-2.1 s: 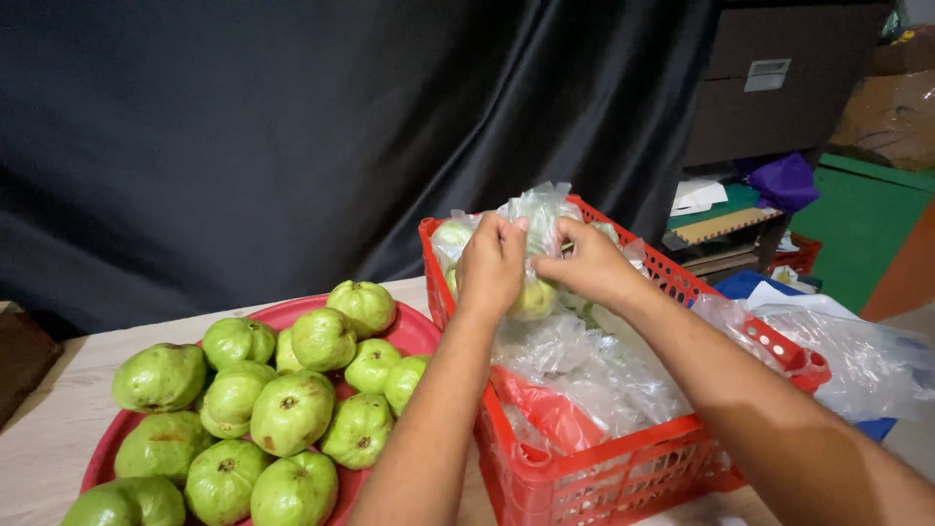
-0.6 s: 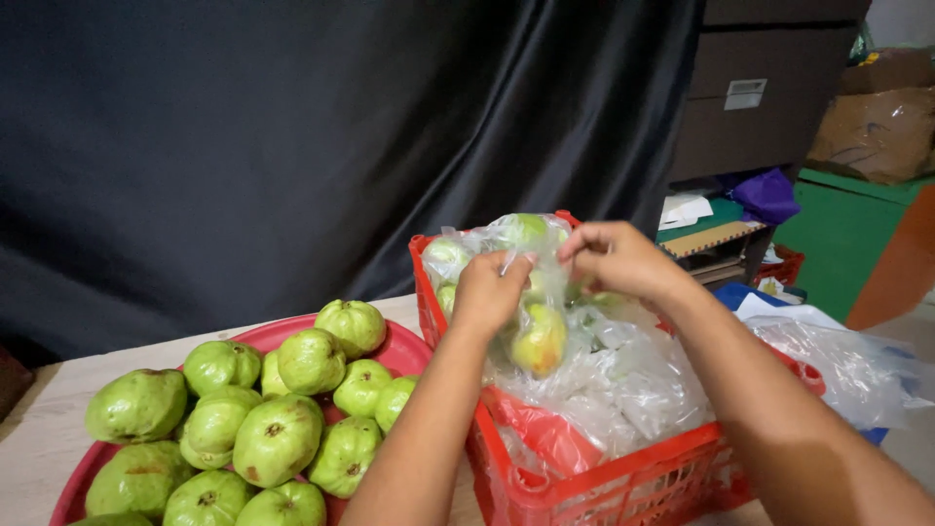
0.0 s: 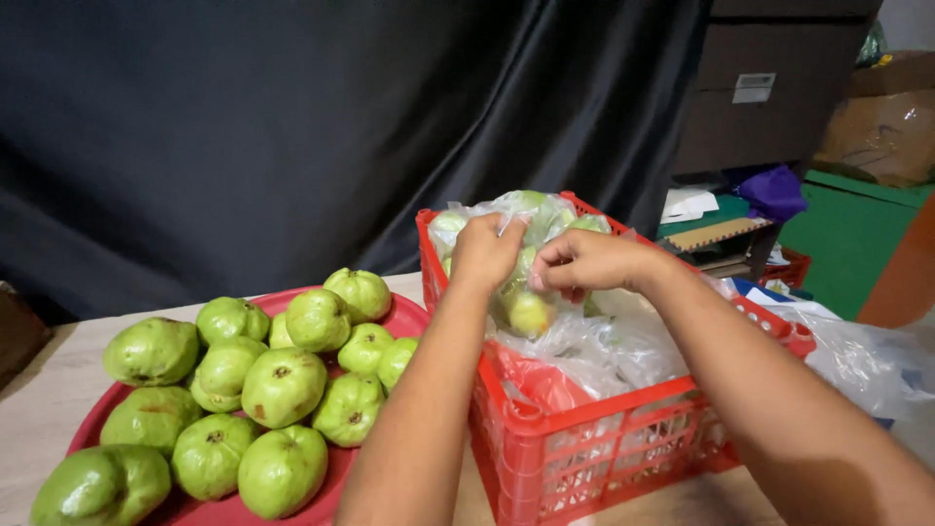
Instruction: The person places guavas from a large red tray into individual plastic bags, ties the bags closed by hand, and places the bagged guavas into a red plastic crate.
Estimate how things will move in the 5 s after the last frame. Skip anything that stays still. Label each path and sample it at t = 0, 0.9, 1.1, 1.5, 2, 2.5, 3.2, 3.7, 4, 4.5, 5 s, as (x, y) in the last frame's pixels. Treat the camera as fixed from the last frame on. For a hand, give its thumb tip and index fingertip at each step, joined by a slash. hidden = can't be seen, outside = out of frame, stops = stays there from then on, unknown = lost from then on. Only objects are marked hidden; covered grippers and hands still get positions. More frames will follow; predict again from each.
yellowish-green guava: (529, 311) (527, 334) (517, 342) (525, 326) (556, 352) (565, 309) (558, 303) (575, 295) (577, 277) (555, 322) (579, 287)
clear plastic bag: (524, 281) (525, 319) (522, 328) (523, 307) (533, 314) (543, 298) (531, 287) (545, 279) (549, 269) (537, 303) (573, 319)
left hand: (522, 218)/(523, 241) (524, 250)/(516, 268) (522, 254)/(519, 279) (524, 261)/(524, 282) (509, 288)/(520, 304) (489, 296)/(492, 301) (495, 247)/(500, 250) (507, 252)/(506, 283) (560, 259)/(545, 278) (515, 278)/(499, 320) (539, 264)/(512, 285)
right hand: (542, 285)/(538, 290) (534, 306)/(550, 313) (526, 325)/(541, 329) (529, 315)/(540, 318) (548, 325)/(545, 316) (593, 305)/(612, 307) (549, 283)/(583, 294) (563, 293)/(579, 300) (567, 288)/(592, 291) (581, 301)/(566, 304) (614, 283)/(602, 280)

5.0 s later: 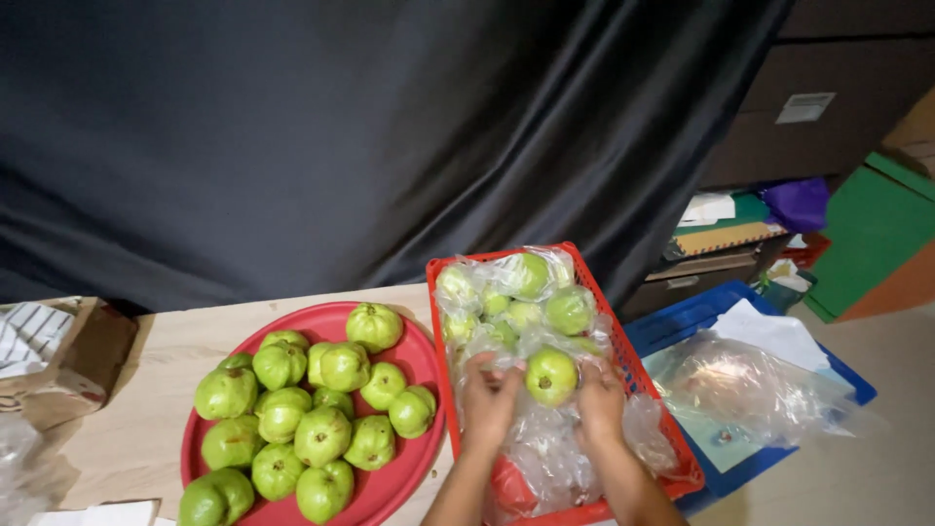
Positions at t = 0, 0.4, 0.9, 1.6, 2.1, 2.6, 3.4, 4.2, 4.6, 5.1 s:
yellowish-green guava: (551, 376) (527, 395) (423, 375) (371, 388) (375, 384) (372, 391) stops
oblong green guava: (570, 310) (570, 310) (570, 310) (570, 310) (570, 310) (570, 310) (560, 311) (550, 383) (545, 414) (538, 425)
clear plastic bag: (544, 394) (534, 370) (525, 391) (519, 401) (524, 405) (528, 425) hidden hidden hidden hidden
clear plastic bag: (570, 304) (570, 304) (570, 304) (570, 304) (570, 304) (570, 304) (561, 306) (534, 346) (538, 377) (535, 386)
bunch of crumpled empty plastic bags: (555, 456) (555, 456) (555, 456) (555, 456) (555, 456) (552, 455) (580, 433) (586, 454) stops
left hand: (521, 363)/(501, 359) (551, 405)/(515, 395) (422, 385)/(413, 358) (388, 413)/(368, 368) (399, 409)/(365, 357) (536, 431)/(546, 400) (522, 455)/(533, 435) (536, 352)/(508, 332) (544, 364)/(529, 380) (540, 353)/(526, 396)
right hand: (584, 361)/(577, 350) (568, 373)/(558, 369) (575, 377)/(563, 358) (523, 440)/(517, 436) (564, 397)/(568, 362) (551, 468)/(534, 457) (564, 334)/(569, 297) (578, 368)/(546, 365) (541, 392)/(547, 345) (536, 385)/(532, 377)

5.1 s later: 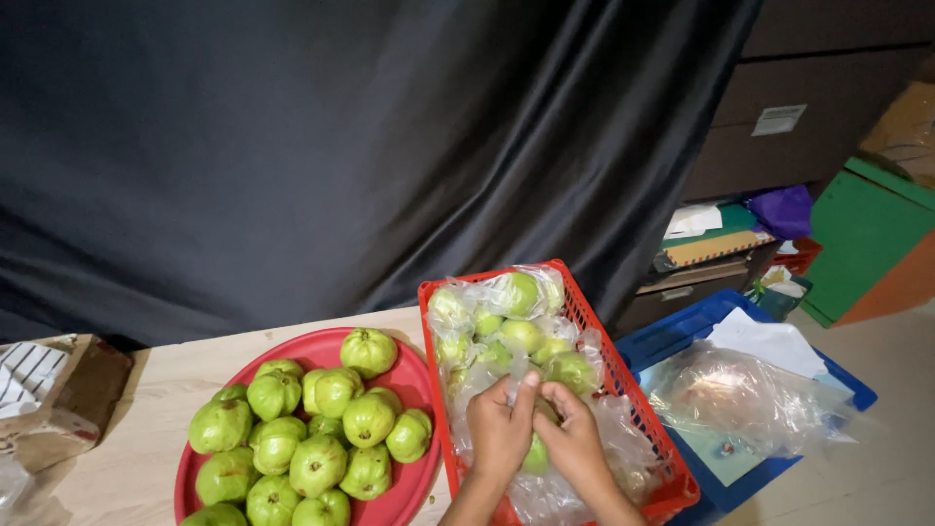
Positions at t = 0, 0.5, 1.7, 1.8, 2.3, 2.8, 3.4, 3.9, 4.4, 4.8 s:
oblong green guava: (535, 449) (539, 429) (539, 420) (535, 425) (549, 414) (537, 421) (555, 430) (531, 409) (535, 424) (550, 406)
clear plastic bag: (530, 409) (533, 400) (513, 392) (513, 397) (528, 407) (508, 402) (519, 414) (506, 396) (506, 397) (519, 380)
left hand: (534, 375)/(521, 419) (522, 384)/(515, 429) (522, 379)/(512, 387) (519, 380)/(503, 380) (536, 372)/(544, 383) (540, 398)/(540, 405) (549, 429)/(550, 408) (497, 382)/(509, 389) (483, 384)/(494, 397) (514, 382)/(509, 400)
right hand: (532, 408)/(527, 399) (548, 388)/(541, 389) (538, 420)/(543, 391) (541, 426)/(541, 395) (566, 420)/(560, 388) (550, 398)/(540, 380) (550, 380)/(550, 385) (517, 421)/(538, 387) (562, 398)/(516, 406) (551, 408)/(567, 380)

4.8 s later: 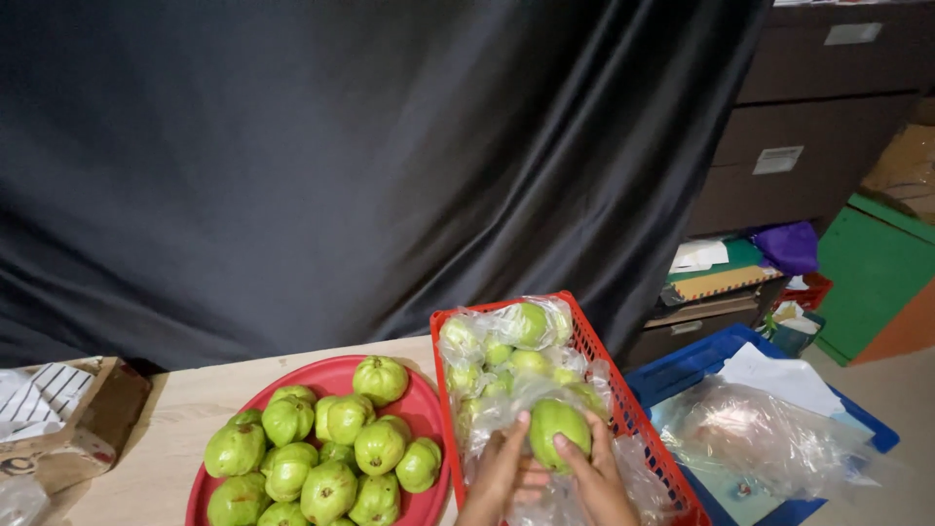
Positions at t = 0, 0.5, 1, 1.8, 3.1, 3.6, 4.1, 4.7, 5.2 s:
oblong green guava: (560, 434) (554, 455) (528, 417) (332, 338) (340, 377) stops
round green guava: (586, 399) (586, 399) (586, 399) (586, 399) (586, 399) (586, 399) (573, 405) (551, 461) (569, 479)
clear plastic bag: (529, 406) (570, 408) (545, 463) (528, 448) (524, 445) (566, 478) hidden hidden hidden
clear plastic bag: (590, 394) (590, 394) (590, 394) (590, 394) (590, 394) (590, 394) (569, 392) (547, 425) (565, 450)
bunch of crumpled empty plastic bags: (606, 489) (606, 489) (606, 489) (606, 489) (606, 489) (595, 488) (572, 491) stops
left hand: (523, 409)/(518, 428) (569, 492)/(555, 419) (529, 426)/(509, 401) (355, 337)/(312, 334) (448, 323)/(442, 307) outside/(548, 520) (588, 439)/(558, 388) (564, 399)/(552, 419) (568, 414)/(568, 436)
right hand: (561, 435)/(576, 408) (581, 426)/(589, 431) (565, 454)/(566, 435) (559, 476)/(556, 457) (554, 468)/(553, 451) (621, 396)/(605, 372) (573, 391)/(580, 384) (548, 454)/(554, 430) (582, 418)/(593, 422)

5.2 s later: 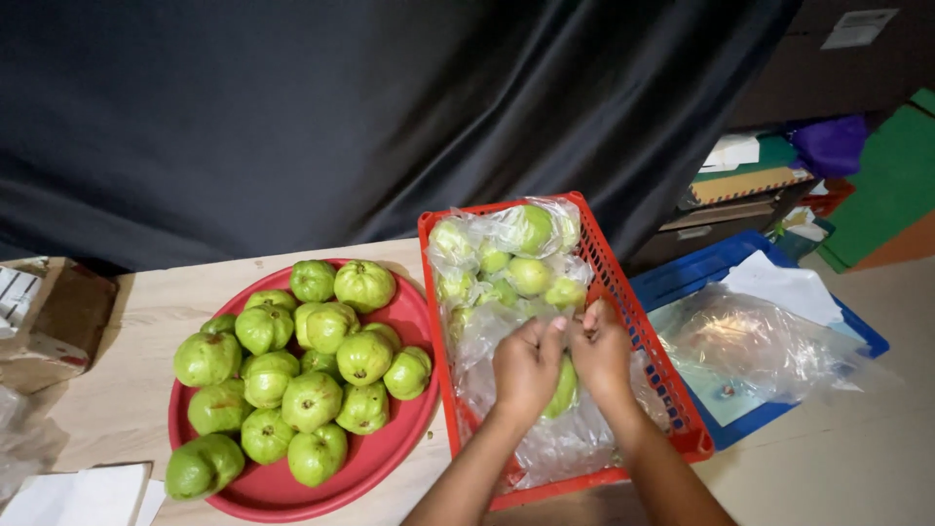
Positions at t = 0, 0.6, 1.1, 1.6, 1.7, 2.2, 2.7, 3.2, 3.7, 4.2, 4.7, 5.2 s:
round green guava: (557, 386) (538, 380) (559, 355) (555, 369) (556, 371) (545, 348) (554, 366) (565, 357) (532, 340) (530, 356) (529, 335) (513, 315)
clear plastic bag: (555, 358) (521, 349) (545, 321) (543, 345) (547, 347) (538, 334) (535, 350) (545, 341) (545, 327) (553, 348) (544, 368) (532, 349)
left hand: (562, 325)/(560, 347) (465, 303)/(484, 308) (533, 310)/(477, 264) (552, 315)/(528, 335) (552, 320)/(548, 328) (506, 314)/(509, 351) (555, 333)/(553, 338) (550, 302)/(552, 317) (552, 345)/(530, 306) (544, 358)/(533, 329) (524, 326)/(525, 309) (496, 302)/(490, 294)
right hand: (576, 326)/(588, 330) (574, 328)/(555, 336) (555, 360)/(563, 333) (564, 387)/(559, 330) (573, 392)/(563, 330) (580, 354)/(575, 322) (529, 385)/(554, 324) (548, 383)/(566, 320) (539, 372)/(572, 356) (575, 361)/(582, 374) (554, 319)/(555, 332) (547, 319)/(550, 319)

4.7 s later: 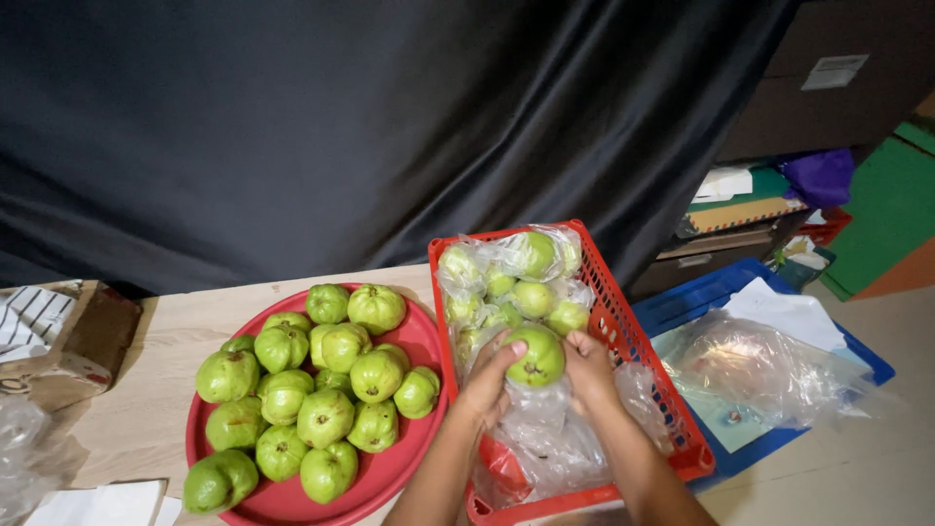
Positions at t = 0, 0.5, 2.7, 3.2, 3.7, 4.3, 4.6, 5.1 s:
round green guava: (533, 355) (518, 335) (318, 363) stops
small guava in clear bag: (595, 363) (595, 363) (595, 363) (595, 363) (595, 363) (595, 366) (593, 352) (542, 370)
clear plastic bag: (548, 386) (536, 366) (505, 363) (505, 363) (505, 363) (505, 363) (505, 363) hidden
bunch of crumpled empty plastic bags: (558, 443) (558, 443) (558, 443) (558, 443) (609, 440) (597, 444) (580, 430) (580, 430)
left hand: (528, 344)/(529, 329) (501, 322)/(496, 315) (348, 370)/(283, 347) (566, 357)/(553, 302) (584, 450)/(585, 415) (568, 449)/(563, 450) (570, 413)/(576, 397) (547, 331)/(542, 340)

